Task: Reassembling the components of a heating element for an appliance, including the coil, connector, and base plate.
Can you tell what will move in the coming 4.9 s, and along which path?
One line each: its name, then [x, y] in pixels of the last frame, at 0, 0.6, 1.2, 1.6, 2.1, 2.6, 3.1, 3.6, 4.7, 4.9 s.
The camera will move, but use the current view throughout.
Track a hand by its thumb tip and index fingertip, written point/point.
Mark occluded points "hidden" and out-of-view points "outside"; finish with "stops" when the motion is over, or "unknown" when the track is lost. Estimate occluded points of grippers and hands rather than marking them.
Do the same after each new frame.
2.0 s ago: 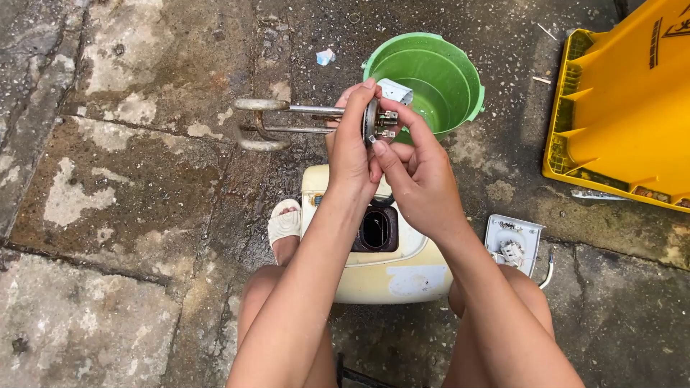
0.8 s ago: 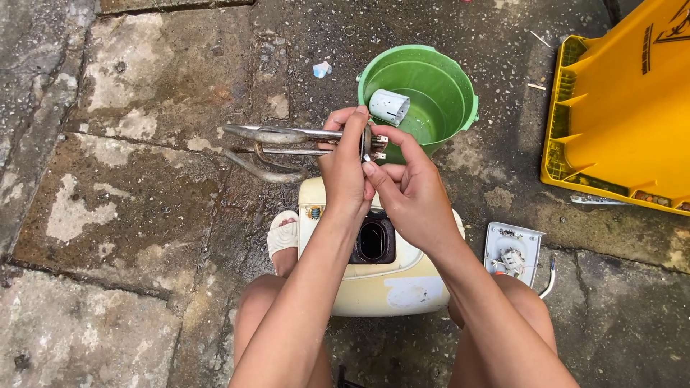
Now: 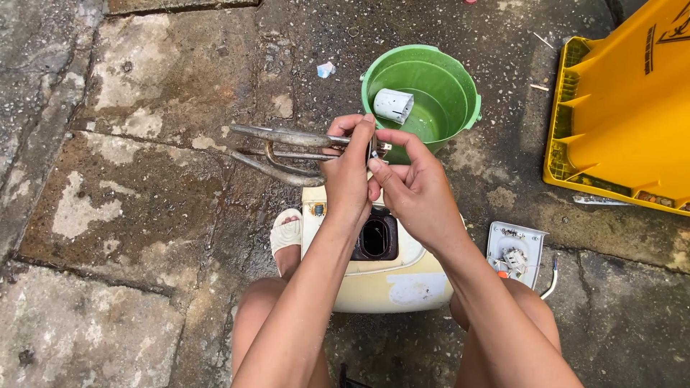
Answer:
metal heating element with base plate: [309, 148] [305, 149] [306, 143] [300, 135] [288, 134] [298, 132] [298, 130] [297, 132] stops
small metal scraping tool: [374, 157] [368, 158] [371, 156] [367, 154] stops
left hand: [367, 118]/[367, 123] [362, 118]/[363, 124] [361, 109]/[362, 116] [345, 102]/[349, 114] [336, 99]/[340, 113] [343, 105]/[351, 115] stops
right hand: [372, 166]/[373, 133] [365, 163]/[367, 135] [368, 163]/[368, 129] [384, 148]/[378, 121] [365, 161]/[357, 126] [367, 159]/[362, 124] [366, 160]/[362, 120] [364, 163]/[360, 126] [364, 160]/[359, 123] [361, 161]/[357, 119]

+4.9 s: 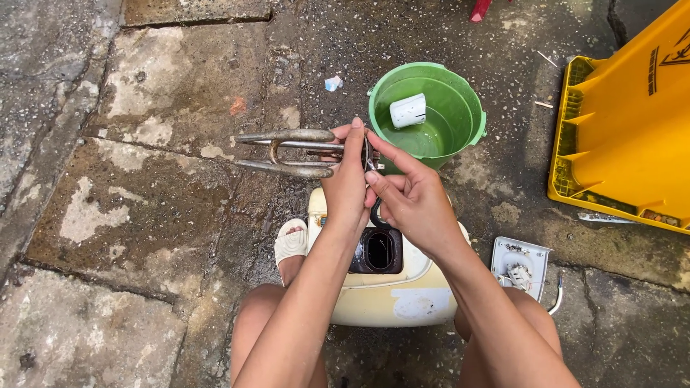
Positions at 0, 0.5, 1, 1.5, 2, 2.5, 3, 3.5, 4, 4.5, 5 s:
metal heating element with base plate: [308, 151] [311, 149] [313, 156] [311, 153] [310, 130] [361, 186] [393, 214] [365, 188] [363, 170] [369, 137] [370, 137]
small metal scraping tool: [372, 168] [374, 167] [379, 159] [378, 160] [406, 149] [430, 153] [432, 133] [418, 148] [405, 153] [375, 157] [375, 150]
left hand: [356, 121]/[361, 131] [359, 119]/[364, 127] [363, 128]/[370, 136] [361, 125]/[367, 135] [367, 119]/[364, 113] [408, 163]/[392, 135] [381, 163]/[395, 147] [370, 146]/[371, 104] [363, 120]/[381, 107] [314, 104]/[344, 105] [333, 116]/[342, 115]
right hand: [370, 176]/[367, 135] [370, 176]/[371, 134] [375, 168]/[373, 135] [374, 168]/[372, 135] [403, 158]/[393, 138] [416, 142]/[405, 146] [413, 137]/[412, 143] [424, 155]/[412, 134] [413, 163]/[402, 145] [383, 163]/[372, 145] [379, 159]/[367, 145]

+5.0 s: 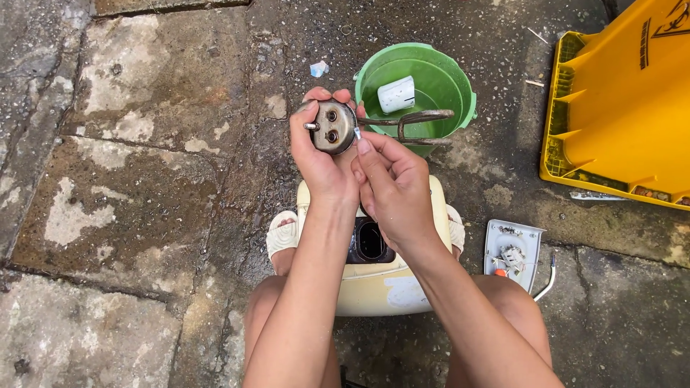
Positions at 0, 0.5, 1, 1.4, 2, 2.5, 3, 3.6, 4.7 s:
metal heating element with base plate: [354, 124] [346, 126] [342, 130] [335, 131] [335, 135] [331, 138] [325, 140] [323, 142] [325, 146]
small metal scraping tool: [359, 137] [348, 148] [349, 141] [344, 148] [346, 156] [350, 145] [344, 159] [342, 157] [345, 150]
left hand: [313, 103]/[323, 101] [299, 106]/[317, 99] [294, 109]/[316, 105] [288, 109]/[301, 110] [293, 110]/[303, 116] [300, 113]/[315, 119] [294, 110]/[310, 117] [294, 119]/[310, 123] [299, 119]/[323, 120]
right hand: [364, 146]/[350, 132] [354, 157]/[339, 142] [354, 149]/[334, 149] [350, 157]/[331, 153] [350, 165]/[332, 163] [354, 156]/[338, 158] [348, 168]/[341, 164] [344, 166]/[340, 165] [349, 157]/[345, 161]

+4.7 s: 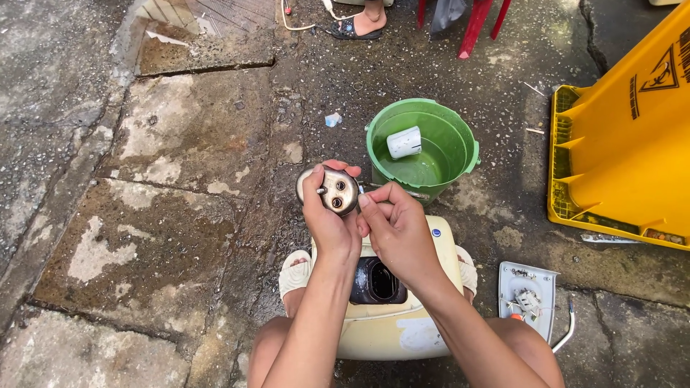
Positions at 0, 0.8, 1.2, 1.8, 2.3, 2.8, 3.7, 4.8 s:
left hand: [321, 166]/[342, 167] [322, 168]/[337, 168] [321, 164]/[335, 164] [316, 163]/[325, 166] [330, 164]/[344, 165] [324, 163]/[338, 164] stops

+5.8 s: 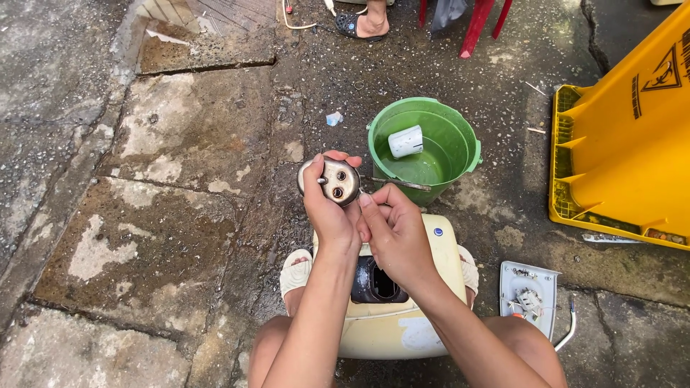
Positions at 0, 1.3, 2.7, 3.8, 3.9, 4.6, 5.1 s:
metal heating element with base plate: [342, 181] [343, 183] [391, 206] [408, 168] [410, 160] [395, 142] [411, 144]
small metal scraping tool: [361, 193] [364, 197] [423, 183] [419, 182] [414, 192] [384, 196] [378, 187]
left hand: [322, 159]/[332, 162] [326, 160]/[344, 163] [373, 201]/[373, 200] [366, 174]/[375, 185] [371, 171]/[377, 185] [368, 170]/[375, 174] [362, 165]/[365, 173]
right hand: [365, 198]/[360, 210] [367, 202]/[360, 212] [413, 183]/[409, 200] [398, 192]/[404, 203] [396, 200]/[412, 208] [391, 202]/[376, 183] [383, 192]/[369, 192]

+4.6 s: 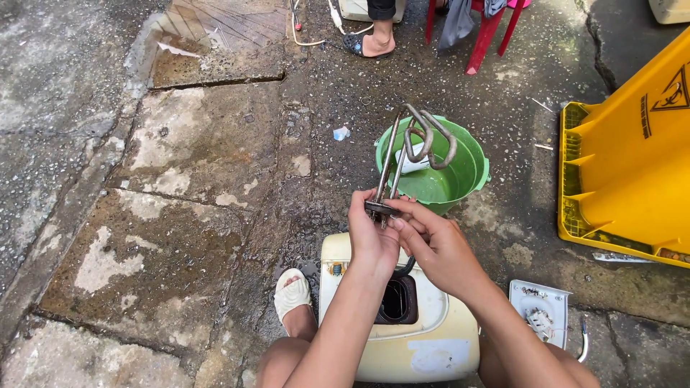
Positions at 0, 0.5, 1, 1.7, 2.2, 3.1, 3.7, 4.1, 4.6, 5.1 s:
metal heating element with base plate: [403, 162] [420, 165] [421, 165] [412, 165] [402, 160] [387, 184] [357, 212] [366, 168] [405, 171] [417, 172]
small metal scraping tool: [392, 218] [386, 208] [380, 212] [383, 210] [394, 201] hidden hidden [419, 195] [386, 217] [419, 207]
left hand: [376, 190]/[383, 193] [371, 185]/[373, 193] [372, 187]/[372, 197] [363, 180]/[361, 193] [357, 175]/[355, 189] [330, 216]/[338, 221] [329, 212]/[341, 216] [324, 194]/[332, 201] [366, 193]/[365, 208] [380, 191]/[369, 203]
right hand: [400, 225]/[385, 205] [391, 213]/[377, 213] [385, 215]/[379, 213] [389, 213]/[375, 210] [400, 207]/[380, 197] [459, 209]/[458, 210] [440, 207]/[435, 206] [419, 201]/[411, 190] [388, 223]/[377, 213] [387, 207]/[399, 217]

